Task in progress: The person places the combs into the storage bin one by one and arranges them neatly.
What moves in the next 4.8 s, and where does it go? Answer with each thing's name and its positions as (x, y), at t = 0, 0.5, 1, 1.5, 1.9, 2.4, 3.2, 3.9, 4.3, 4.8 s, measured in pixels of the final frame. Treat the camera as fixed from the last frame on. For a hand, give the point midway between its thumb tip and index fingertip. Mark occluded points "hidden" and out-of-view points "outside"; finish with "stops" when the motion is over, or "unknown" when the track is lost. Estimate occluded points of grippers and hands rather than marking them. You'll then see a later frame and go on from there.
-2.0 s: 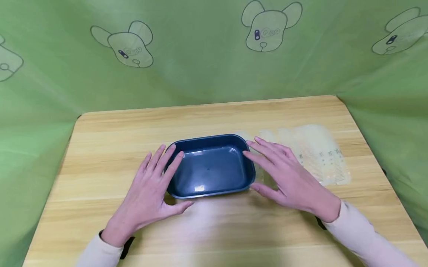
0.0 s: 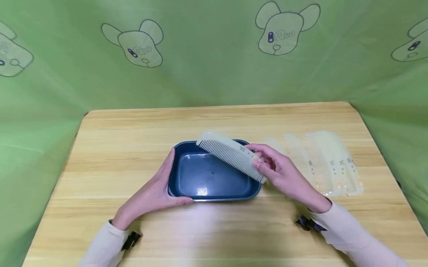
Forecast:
translucent cream comb: (231, 156) (220, 173) (216, 181) (215, 184) stops
translucent cream comb: (277, 150) (277, 150) (277, 150) (277, 150) (277, 150) (277, 150) (277, 150) (277, 150) (277, 150) (277, 171)
right hand: (260, 156) (244, 168) (237, 173) (236, 175) (234, 177) (233, 175) (247, 169) (277, 159) (288, 162) (292, 162)

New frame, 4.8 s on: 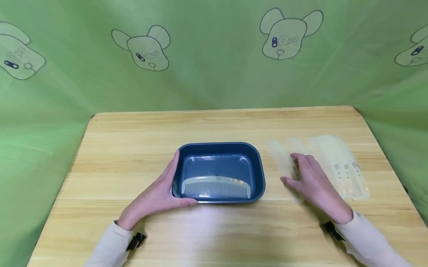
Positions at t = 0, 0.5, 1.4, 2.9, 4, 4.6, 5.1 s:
translucent cream comb: (284, 168) (283, 167) (273, 155) (217, 182) (217, 187) stops
right hand: (296, 166) (295, 163) (292, 151) (234, 172) (231, 179) (230, 179) (241, 169)

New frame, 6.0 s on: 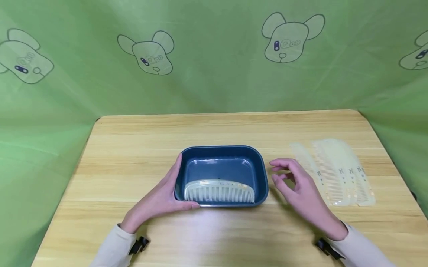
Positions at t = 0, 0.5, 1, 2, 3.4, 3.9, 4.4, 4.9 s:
translucent cream comb: (310, 169) (310, 169) (310, 169) (304, 172) (287, 169) (276, 170) (261, 167) (240, 173)
right hand: (281, 170) (303, 168) (310, 172) (315, 171) (304, 162) (292, 163) (281, 162) (264, 167)

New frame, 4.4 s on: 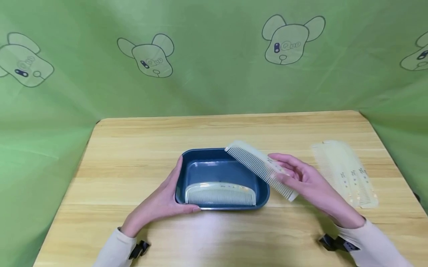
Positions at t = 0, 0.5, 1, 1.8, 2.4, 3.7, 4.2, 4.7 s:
translucent cream comb: (262, 170) (241, 175) (226, 182) (220, 193) stops
right hand: (282, 164) (265, 169) (249, 173) (240, 181) (239, 183) (246, 177) (267, 173) (289, 171)

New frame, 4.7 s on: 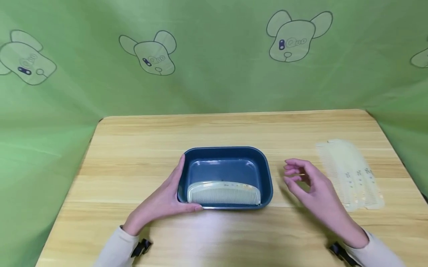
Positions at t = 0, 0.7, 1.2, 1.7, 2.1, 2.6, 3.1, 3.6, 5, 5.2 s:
translucent cream comb: (338, 174) (338, 174) (338, 174) (334, 170) (333, 171) (331, 172) (323, 172) (312, 164) (265, 171) (256, 174)
right hand: (293, 171) (325, 171) (338, 174) (345, 174) (347, 172) (344, 171) (337, 165) (331, 159) (287, 165) (280, 168)

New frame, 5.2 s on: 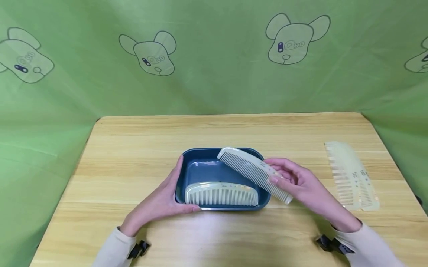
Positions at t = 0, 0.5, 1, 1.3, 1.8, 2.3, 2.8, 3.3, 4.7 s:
translucent cream comb: (255, 174) (238, 182) (225, 188) (222, 192) stops
right hand: (278, 169) (263, 176) (248, 178) (244, 180) (242, 183) (242, 185) (240, 184) (243, 183) (292, 174)

